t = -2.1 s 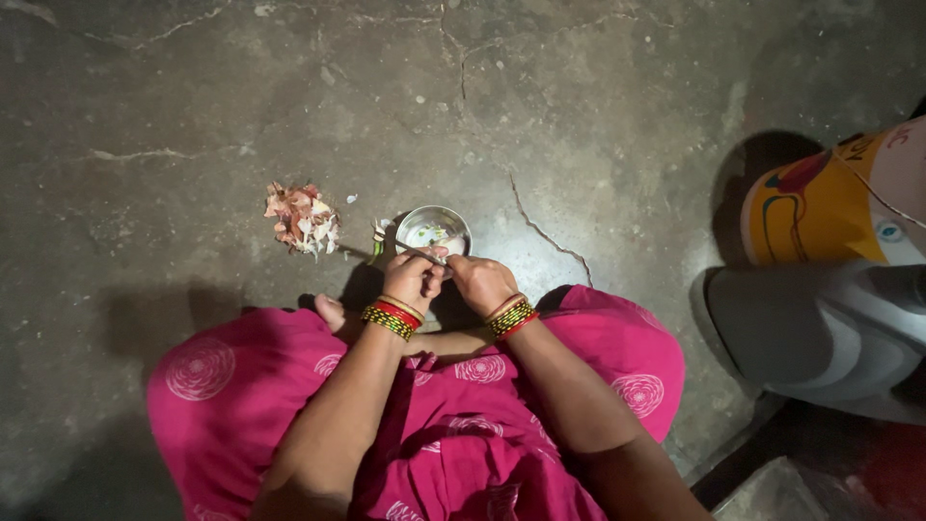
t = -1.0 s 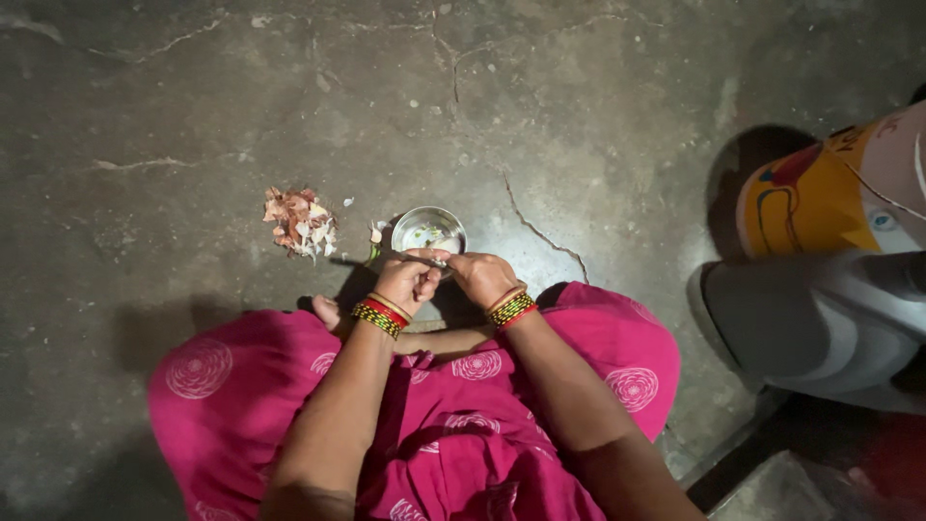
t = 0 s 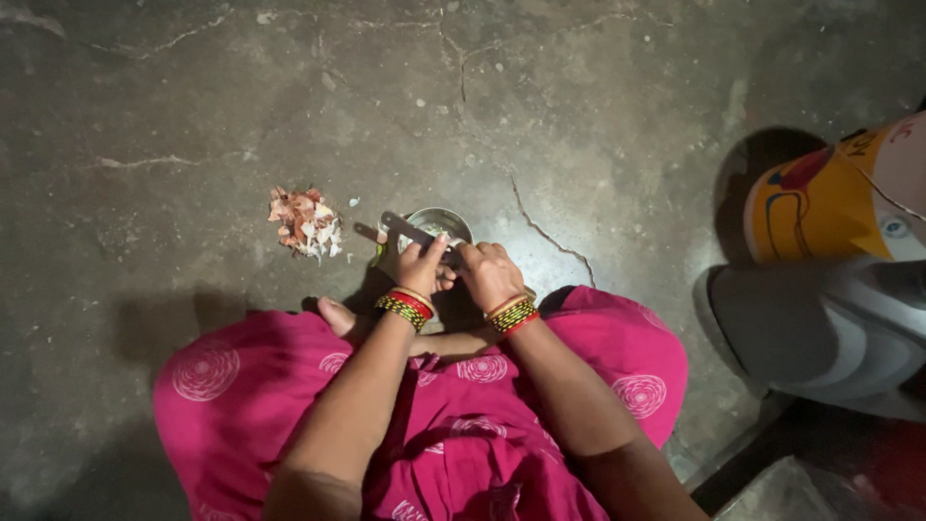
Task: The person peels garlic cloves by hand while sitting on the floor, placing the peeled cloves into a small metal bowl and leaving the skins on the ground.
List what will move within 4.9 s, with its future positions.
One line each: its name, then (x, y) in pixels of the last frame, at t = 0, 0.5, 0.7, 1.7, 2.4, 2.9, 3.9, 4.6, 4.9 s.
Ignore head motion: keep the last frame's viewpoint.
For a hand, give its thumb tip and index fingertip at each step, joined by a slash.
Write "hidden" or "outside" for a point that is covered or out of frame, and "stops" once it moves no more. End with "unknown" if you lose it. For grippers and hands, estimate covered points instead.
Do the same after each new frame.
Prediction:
long dark knife blade: (433, 243) (432, 244) (438, 240) (444, 239) (457, 221) (452, 230) (457, 234) (467, 225) (474, 222)
right hand: (464, 270)/(462, 249) (465, 272)/(461, 248) (468, 264)/(466, 244) (473, 265)/(471, 245) (468, 252)/(465, 238) (465, 262)/(468, 245) (458, 263)/(451, 266) (466, 257)/(460, 257) (466, 251)/(463, 247)

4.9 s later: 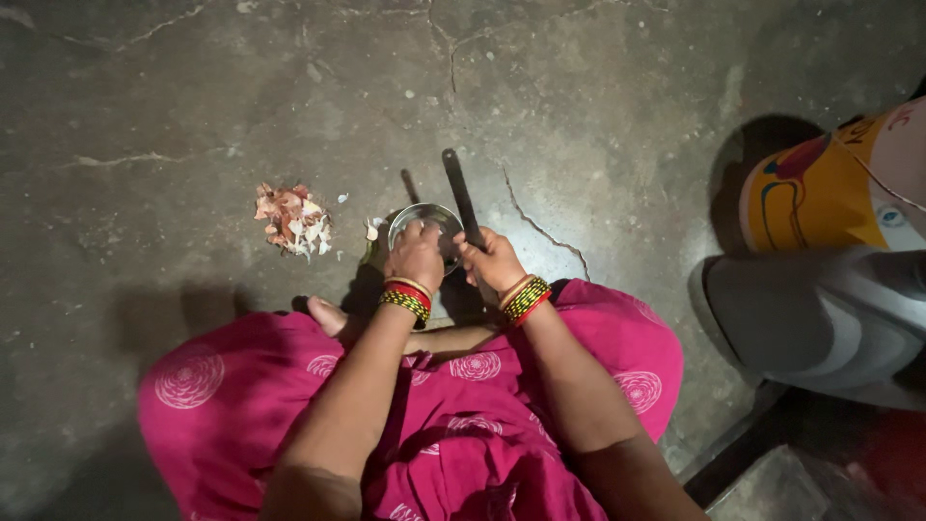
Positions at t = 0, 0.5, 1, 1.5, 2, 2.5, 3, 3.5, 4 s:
long dark knife blade: (469, 217) (456, 222) (446, 220) (443, 218) (442, 213) (441, 220) (453, 212) stops
left hand: (431, 249)/(434, 232) (434, 257)/(442, 247) (443, 256)/(429, 248) (437, 256)/(436, 251) (437, 246)/(438, 256) (419, 232)/(415, 212) (386, 228)/(391, 214) (385, 229)/(396, 217) (396, 219)/(389, 201)
right hand: (461, 246)/(458, 242) (458, 256)/(455, 248) (450, 252)/(460, 242) (438, 254)/(453, 241) (446, 248)/(455, 241) (432, 252)/(435, 248) (446, 238)/(450, 233) (446, 239)/(444, 230) (445, 234)/(454, 233)

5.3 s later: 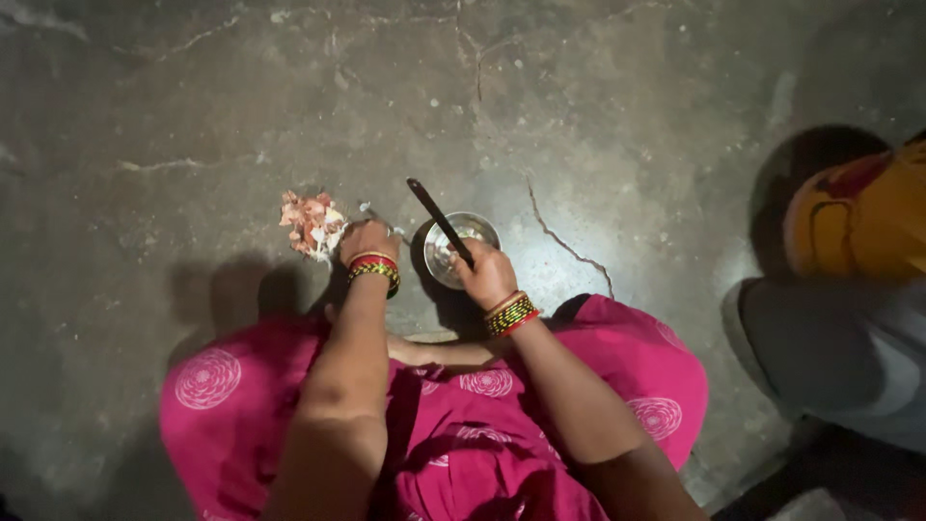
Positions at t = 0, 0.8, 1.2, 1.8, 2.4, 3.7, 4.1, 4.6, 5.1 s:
long dark knife blade: (450, 233) (450, 258) (467, 261) (459, 291) (439, 286) (435, 291) (437, 292) (505, 271) (500, 260)
whole garlic clove: hidden (427, 281) (434, 286) (410, 277) (430, 280) (439, 295) (442, 295) (451, 293) (466, 299)
left hand: (394, 237)/(379, 237) (416, 271)/(421, 271) (429, 292)/(442, 281) (407, 283)/(412, 277) (430, 282)/(431, 282) (439, 294)/(442, 298) (443, 294)/(441, 300) (443, 291)/(447, 291) (465, 303)/(470, 298)
right hand: (453, 258)/(455, 246) (431, 291)/(427, 283) (434, 295)/(439, 287) (449, 345)/(441, 330) (447, 336)/(450, 335) (444, 340)/(451, 325) (443, 345)/(441, 327) (480, 309)/(478, 307) (470, 307)/(475, 299)

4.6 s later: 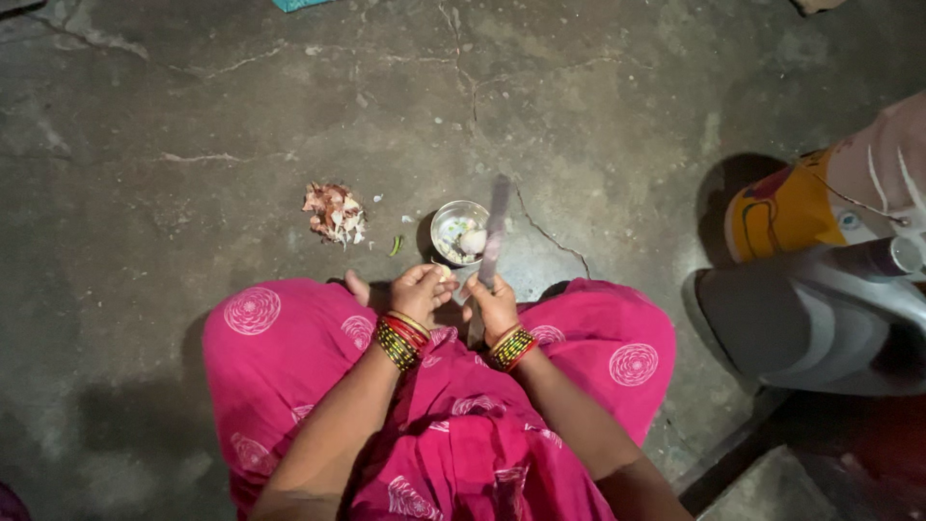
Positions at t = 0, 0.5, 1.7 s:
left hand: (437, 269)/(441, 271) (456, 283)/(460, 279) (454, 282)/(455, 282)

